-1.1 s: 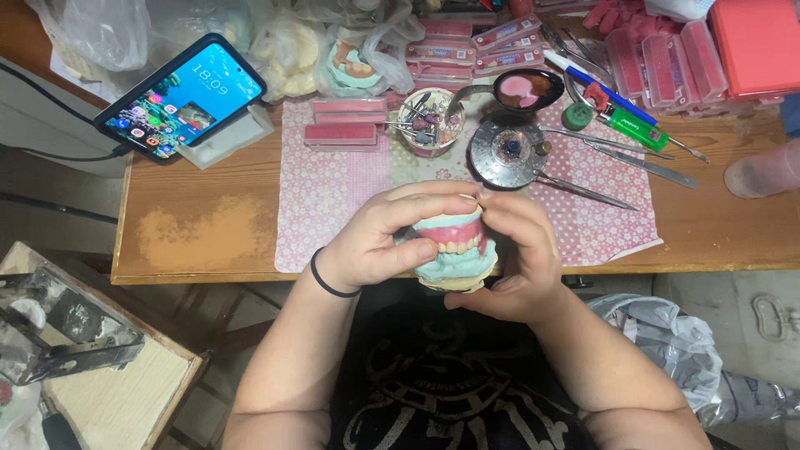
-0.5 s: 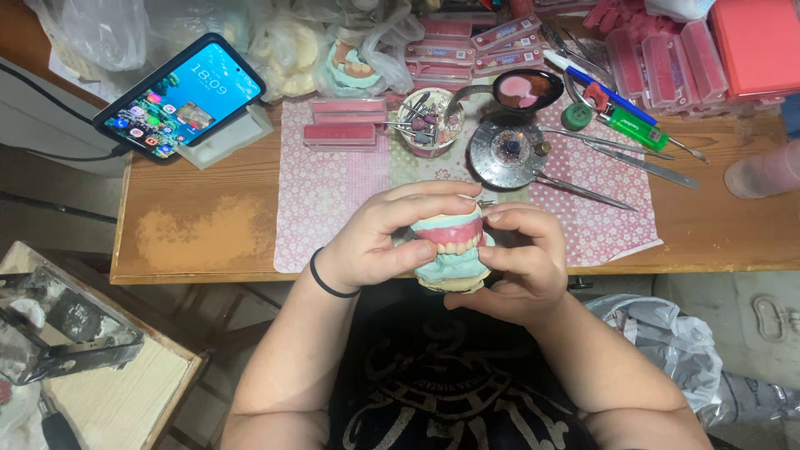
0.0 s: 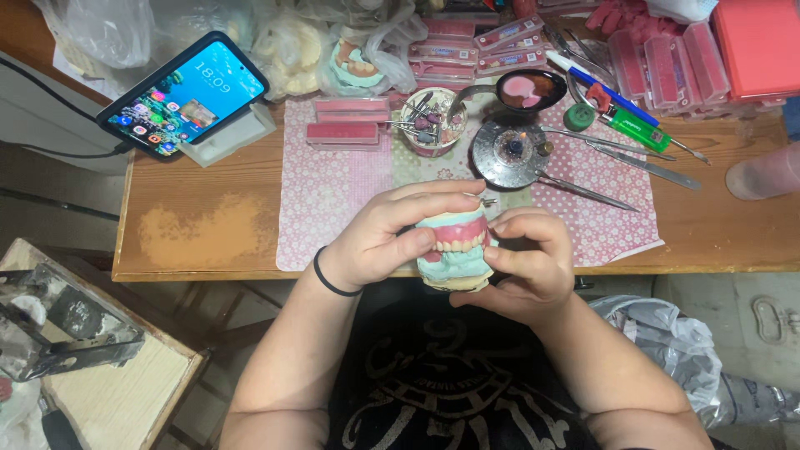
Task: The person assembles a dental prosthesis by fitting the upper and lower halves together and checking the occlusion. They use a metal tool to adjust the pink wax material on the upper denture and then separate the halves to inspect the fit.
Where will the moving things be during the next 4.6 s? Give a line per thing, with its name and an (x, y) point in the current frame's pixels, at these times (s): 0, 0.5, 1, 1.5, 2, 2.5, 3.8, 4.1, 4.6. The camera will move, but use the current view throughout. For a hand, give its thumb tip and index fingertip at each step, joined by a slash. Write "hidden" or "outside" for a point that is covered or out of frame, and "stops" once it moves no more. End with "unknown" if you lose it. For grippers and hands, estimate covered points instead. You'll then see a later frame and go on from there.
denture models on hinged metal articulator: (454, 246) (453, 251) (450, 250) (449, 252) (449, 252) (450, 252) (452, 248) (451, 241) (380, 197)
left hand: (433, 233)/(472, 199) (432, 228)/(472, 199) (432, 228)/(472, 199) (432, 228)/(472, 199) (434, 228)/(474, 198) (433, 228)/(473, 199) (430, 224)/(473, 194) (449, 247)/(470, 181) (318, 172)/(329, 109)
right hand: (447, 290)/(491, 254) (473, 289)/(490, 264) (471, 245)/(468, 250) (473, 251)/(467, 248) (471, 246)/(467, 247) (470, 239)/(470, 249) (447, 302)/(488, 220) (451, 298)/(496, 214) (427, 284)/(465, 210)

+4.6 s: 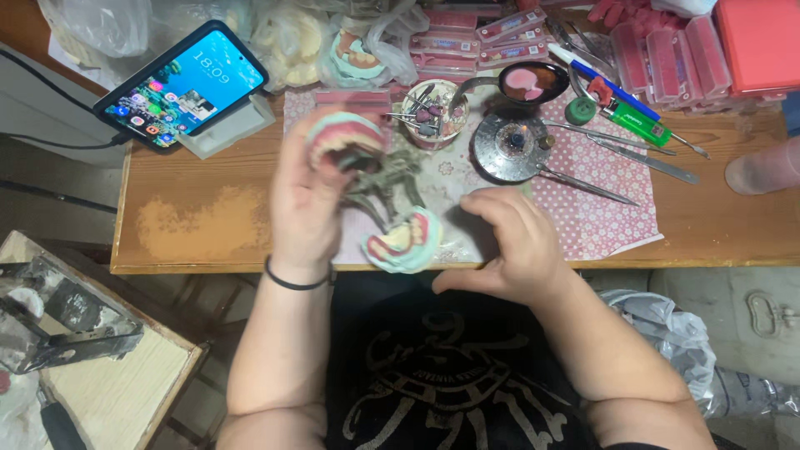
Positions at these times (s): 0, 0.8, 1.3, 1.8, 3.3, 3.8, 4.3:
denture models on hinged metal articulator: (382, 190) (384, 188) (443, 195) (428, 194) (417, 193) stops
small red wax piece: hidden (533, 194) (522, 189) (504, 196) (530, 190) (516, 195) (513, 199)
left hand: (321, 165)/(331, 101) (346, 160)/(352, 104) (419, 162)/(425, 112) (401, 152)/(409, 110) (387, 153)/(388, 112) stops
right hand: (428, 278)/(467, 204) (531, 198)/(538, 194) (520, 200)/(524, 167) (506, 214)/(531, 186) (545, 201)/(530, 178) (520, 215)/(514, 169) (506, 223)/(513, 171)

